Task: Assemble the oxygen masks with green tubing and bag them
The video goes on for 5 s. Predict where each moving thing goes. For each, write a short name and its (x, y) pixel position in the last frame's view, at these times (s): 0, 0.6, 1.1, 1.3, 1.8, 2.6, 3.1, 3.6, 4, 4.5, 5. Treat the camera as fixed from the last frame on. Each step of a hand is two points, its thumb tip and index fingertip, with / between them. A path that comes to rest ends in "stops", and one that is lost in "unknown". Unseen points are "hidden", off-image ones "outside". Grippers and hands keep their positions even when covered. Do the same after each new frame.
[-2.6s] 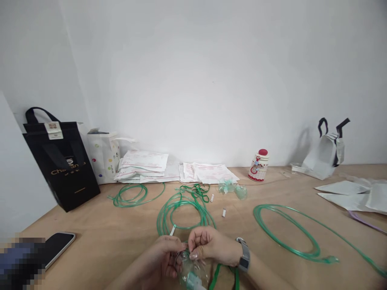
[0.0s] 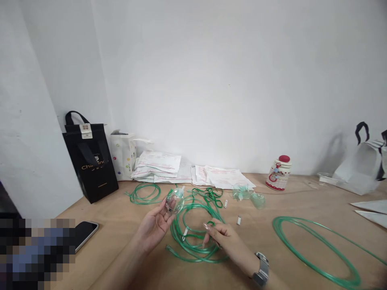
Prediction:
clear oxygen mask with green strap: (175, 201) (183, 208) (201, 223) (194, 232) (194, 244) (192, 247) (194, 260) (194, 264) (194, 263) (196, 263) (194, 255)
left hand: (165, 202)/(168, 195) (179, 213)/(180, 204) (196, 228)/(195, 226) (185, 213)/(182, 218) (195, 229)/(190, 239) (194, 224)/(187, 236) (199, 232)/(191, 245) (199, 236)/(191, 248) (200, 234)/(190, 249) (201, 236)/(192, 249) (198, 232)/(188, 244)
right hand: (205, 225)/(205, 240) (210, 217)/(203, 226) (210, 222)/(211, 231) (201, 233)/(207, 244) (203, 228)/(203, 243) (202, 230)/(199, 236) (200, 242)/(199, 252) (199, 245)/(196, 252) (206, 244)/(196, 252) (208, 246)/(201, 250) (207, 241)/(206, 243)

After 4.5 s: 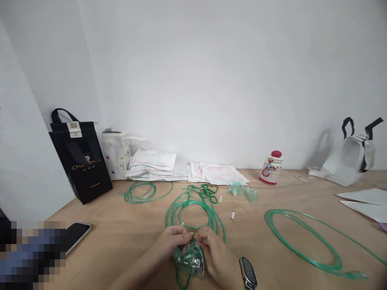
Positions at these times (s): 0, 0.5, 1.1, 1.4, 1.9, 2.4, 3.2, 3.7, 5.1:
clear oxygen mask with green strap: (190, 258) (188, 251) (188, 247) (187, 249) (187, 254) (186, 255) (184, 261) (186, 256) (190, 260)
left hand: (195, 232)/(186, 245) (192, 228)/(183, 240) (190, 224)/(182, 237) (192, 224)/(183, 237) (191, 230)/(187, 242) (190, 230)/(188, 240) (194, 235)/(187, 244) (192, 231)/(184, 241) (193, 233)/(186, 245)
right hand: (202, 241)/(196, 245) (201, 237)/(200, 239) (196, 230)/(195, 235) (196, 230)/(196, 238) (198, 238)/(200, 244) (198, 240)/(201, 248) (198, 248)/(200, 252) (199, 248)/(202, 251) (192, 237)/(195, 233)

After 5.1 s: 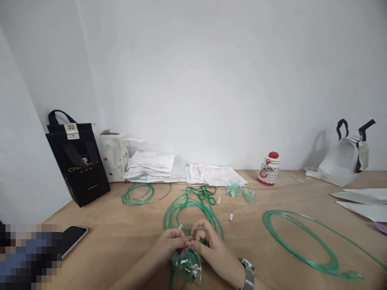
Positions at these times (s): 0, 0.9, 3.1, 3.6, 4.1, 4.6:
clear oxygen mask with green strap: (187, 263) (186, 262) (177, 231) (177, 231) (175, 228) (174, 224)
coiled green tubing: (301, 242) (301, 242) (303, 240) (283, 237) (296, 234) (227, 180)
left hand: (191, 235)/(184, 247) (191, 233)/(184, 244) (176, 216)/(180, 211) (176, 216)/(179, 212) (175, 212)/(179, 210) (173, 209)/(176, 209)
right hand: (190, 239)/(193, 234) (192, 243)/(191, 246) (335, 228)/(339, 236) (342, 278)/(296, 245) (287, 238)/(282, 238) (234, 192)/(231, 188)

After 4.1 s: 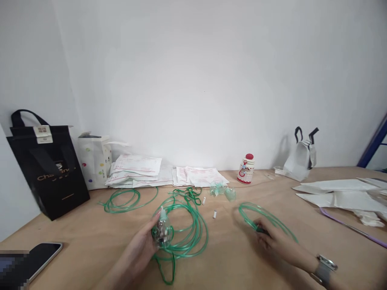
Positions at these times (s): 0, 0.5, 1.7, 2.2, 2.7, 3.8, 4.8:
clear oxygen mask with green strap: (162, 230) (161, 226) (168, 237) (169, 239) (167, 227) (167, 221) (172, 233)
coiled green tubing: (266, 224) (210, 181) (182, 219) (183, 220) (183, 215) (187, 218) (185, 240)
left hand: (162, 214)/(166, 212) (160, 212)/(163, 212) (170, 244)/(170, 242) (169, 249)/(169, 246) (166, 234)/(164, 229) (156, 211)/(160, 209) unknown
right hand: (259, 228)/(255, 228) (216, 191)/(213, 187) (191, 234)/(183, 236) (188, 235)/(179, 239) (181, 232)/(175, 229) (200, 188)/(199, 199) (196, 211)/(197, 221)

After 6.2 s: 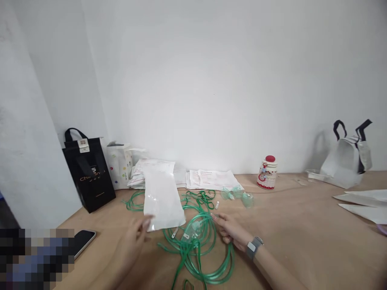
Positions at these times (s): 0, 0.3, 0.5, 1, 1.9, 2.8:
clear oxygen mask with green strap: (193, 232) (193, 231) (196, 226) (185, 219) (178, 229) (171, 222)
coiled green tubing: (209, 250) (206, 247) (205, 233) (199, 235) (192, 245) (186, 248)
white and clear packaging pouch: (162, 200) (162, 202) (161, 204) (161, 208) (161, 210) (148, 212)
right hand: (211, 215)/(211, 219) (213, 213)/(216, 222) (218, 206)/(220, 215) (213, 210)/(216, 219) (210, 224)/(211, 230) (198, 222)/(198, 224)

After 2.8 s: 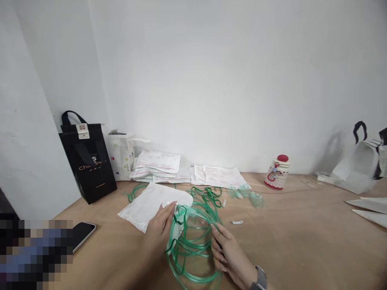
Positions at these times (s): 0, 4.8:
clear oxygen mask with green strap: (179, 221) (206, 253)
white and clear packaging pouch: (154, 209) (195, 249)
left hand: (172, 211)/(178, 203) (188, 227)/(187, 218)
right hand: (210, 223)/(207, 224) (210, 216)/(202, 217)

